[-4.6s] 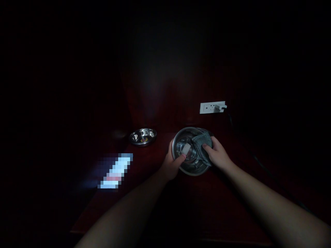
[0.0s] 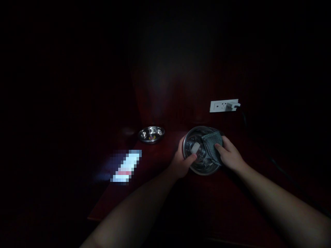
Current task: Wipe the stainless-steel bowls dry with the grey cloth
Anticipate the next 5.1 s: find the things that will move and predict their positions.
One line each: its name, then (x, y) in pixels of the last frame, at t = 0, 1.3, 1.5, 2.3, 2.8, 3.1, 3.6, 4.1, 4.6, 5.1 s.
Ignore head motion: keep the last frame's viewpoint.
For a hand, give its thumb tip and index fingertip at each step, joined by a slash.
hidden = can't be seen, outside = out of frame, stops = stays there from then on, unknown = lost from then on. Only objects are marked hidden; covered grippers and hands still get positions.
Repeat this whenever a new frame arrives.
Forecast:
left hand: (196, 155)/(189, 136) (195, 154)/(188, 136) (197, 156)/(188, 135) (198, 158)/(190, 134) (196, 158)/(192, 135) (203, 163)/(192, 135) stops

